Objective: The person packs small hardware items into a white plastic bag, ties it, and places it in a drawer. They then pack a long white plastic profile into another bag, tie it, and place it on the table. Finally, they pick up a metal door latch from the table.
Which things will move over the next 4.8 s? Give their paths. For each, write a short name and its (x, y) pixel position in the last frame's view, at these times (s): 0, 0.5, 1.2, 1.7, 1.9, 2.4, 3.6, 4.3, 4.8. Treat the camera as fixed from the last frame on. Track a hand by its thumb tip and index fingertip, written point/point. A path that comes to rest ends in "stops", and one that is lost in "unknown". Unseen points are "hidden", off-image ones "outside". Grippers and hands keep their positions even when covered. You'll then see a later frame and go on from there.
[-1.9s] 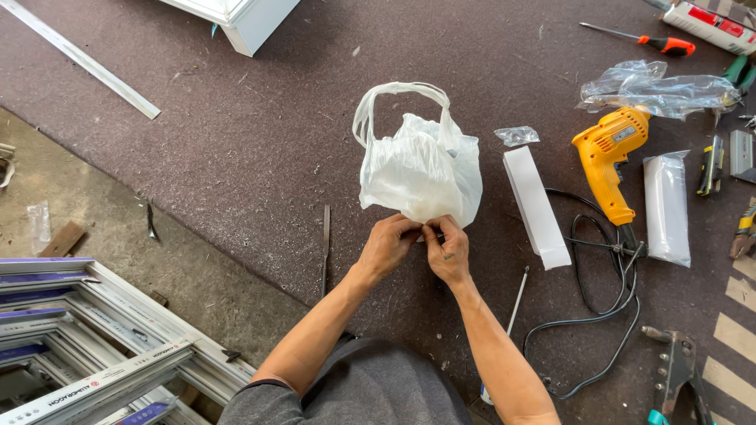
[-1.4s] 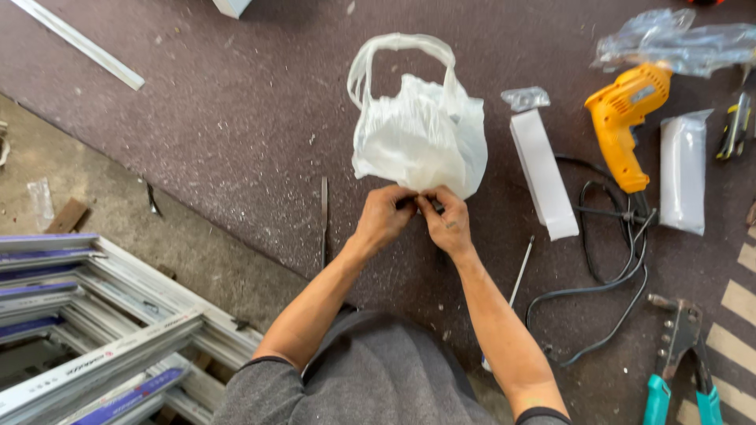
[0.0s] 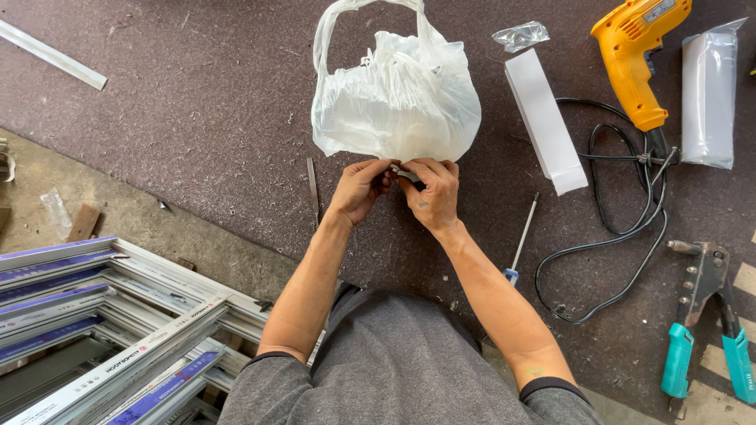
left hand: (388, 160)/(396, 163) (394, 161)/(403, 162) (393, 178)/(393, 154) (396, 171)/(394, 167) (397, 161)/(403, 167) (412, 165)/(414, 161) (397, 158)/(399, 154) (393, 161)/(390, 156) (393, 162)/(392, 155)
right hand: (399, 177)/(403, 165) (409, 173)/(408, 169) (413, 172)/(416, 171) (415, 177)/(414, 173) (415, 185)/(410, 176) (408, 180)/(411, 181) (410, 174)/(411, 165) (400, 161)/(402, 155) (402, 161)/(403, 157)

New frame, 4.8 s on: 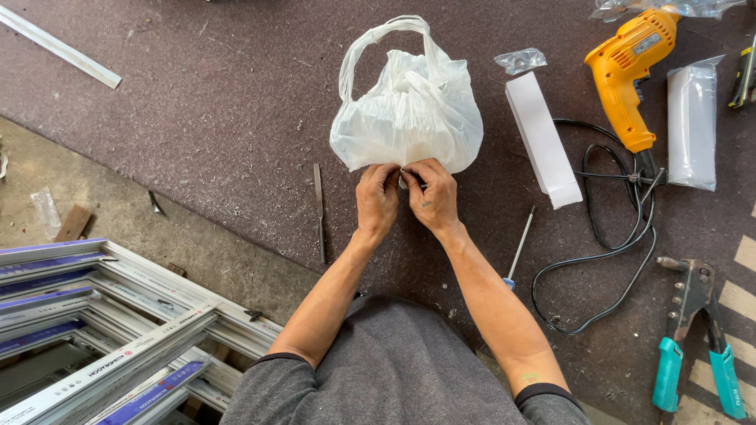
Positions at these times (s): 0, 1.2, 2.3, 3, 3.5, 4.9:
white plastic bag of hardware: (408, 117) (409, 117) (404, 121) (396, 120) (390, 125) (409, 114)
left hand: (397, 172)/(396, 165) (396, 171)/(392, 168) (398, 179)/(397, 175) (391, 185)/(390, 180) (383, 185)/(382, 180) (407, 173)/(408, 166)
right hand: (406, 171)/(407, 168) (416, 180)/(421, 176) (404, 183)/(415, 181) (395, 186)/(402, 182) (391, 188)/(398, 196) (412, 166)/(411, 167)

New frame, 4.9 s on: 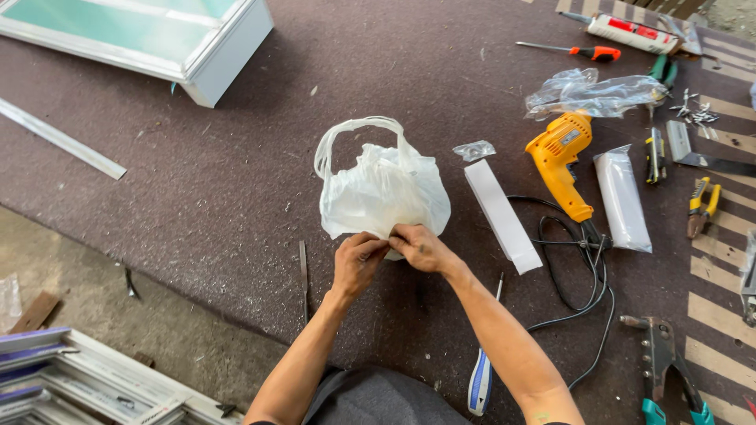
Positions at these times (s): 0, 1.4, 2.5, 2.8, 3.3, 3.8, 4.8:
left hand: (386, 247)/(386, 240) (370, 247)/(367, 246) (371, 252)/(369, 247) (376, 248)/(377, 247) (376, 248)/(379, 244) (375, 251)/(372, 245) (373, 254)/(370, 251)
right hand: (390, 240)/(389, 241) (376, 245)/(374, 242) stops

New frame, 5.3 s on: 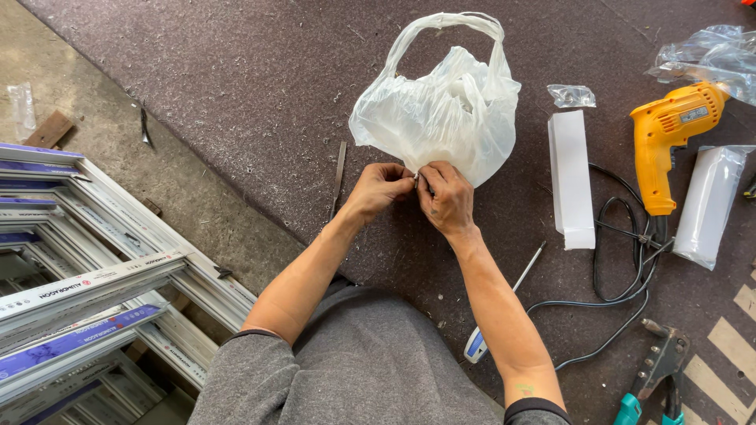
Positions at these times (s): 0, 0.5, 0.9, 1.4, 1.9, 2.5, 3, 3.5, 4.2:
white plastic bag of hardware: (438, 114) (439, 115) (440, 115) (444, 118) (442, 115) (447, 125) (470, 183) (477, 186) (511, 164)
left hand: (415, 180)/(417, 179) (407, 182)/(406, 175) (416, 182)/(413, 179) (413, 184)/(408, 179) (417, 182)/(415, 180) (377, 108)/(345, 78) (477, 265)/(495, 243) (436, 159)/(477, 128) (411, 98)/(429, 112)
right hand: (421, 175)/(422, 169) (424, 173)/(426, 169) (426, 172)/(429, 168) (429, 178)/(429, 164) (426, 173)/(430, 171) (422, 196)/(424, 191) (540, 223)/(544, 220) (514, 221)/(524, 209) (652, 214)/(640, 184)

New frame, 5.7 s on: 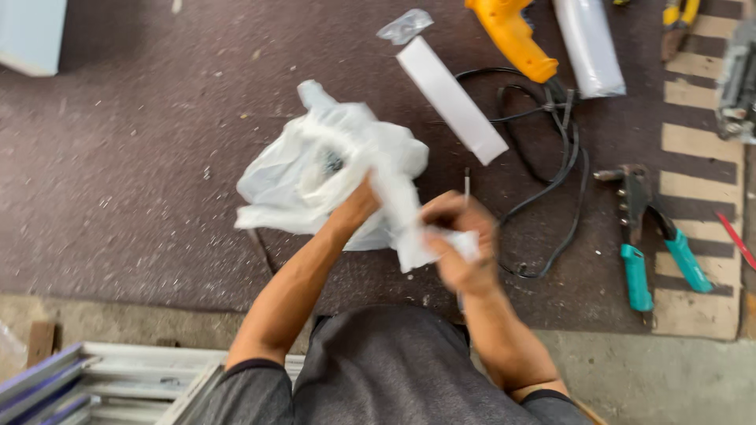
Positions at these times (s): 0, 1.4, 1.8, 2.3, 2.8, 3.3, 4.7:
white plastic bag of hardware: (332, 175) (347, 187) (354, 189) (360, 184) (382, 177) (387, 178) (397, 186)
flat metal file: (262, 250) (358, 261) (505, 293) (541, 268) (541, 268) (541, 268) hidden
left hand: (402, 174)/(398, 149) (366, 284)/(358, 266) (294, 285)/(294, 265) (315, 234)/(289, 162) (278, 158)/(259, 133) (330, 181)/(328, 182) (387, 232)/(381, 146)
right hand: (424, 232)/(426, 218) (373, 303)/(377, 270) (521, 343)/(525, 315) (382, 274)/(432, 221) (488, 164)/(491, 152) (471, 144)/(469, 134) (372, 189)/(398, 140)

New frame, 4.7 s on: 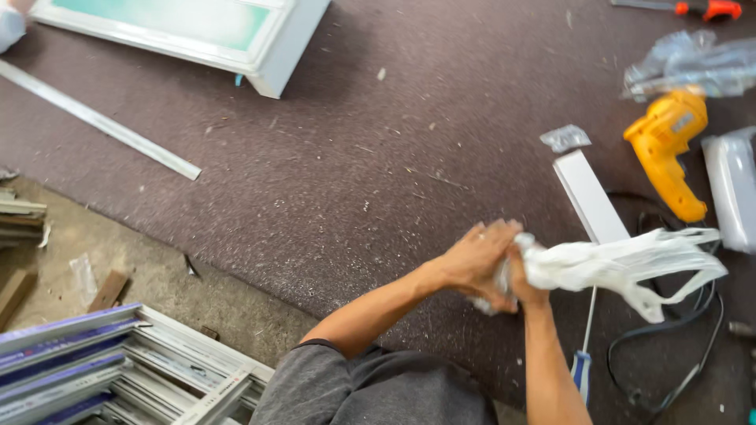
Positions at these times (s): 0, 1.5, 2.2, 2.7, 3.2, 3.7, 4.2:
white plastic bag of hardware: (526, 269) (521, 263) (527, 263) (522, 253) hidden hidden hidden
left hand: (511, 309)/(526, 231) (537, 278)/(539, 260) (542, 282)/(546, 261) (525, 289)/(529, 254) (293, 293)/(294, 281) (139, 313)/(137, 304) (94, 325)/(93, 321)
right hand: (492, 263)/(531, 229) (580, 212)/(596, 205) (535, 263)/(567, 233) (523, 246)/(566, 208) (422, 219)/(442, 204) (223, 243)/(223, 228) outside

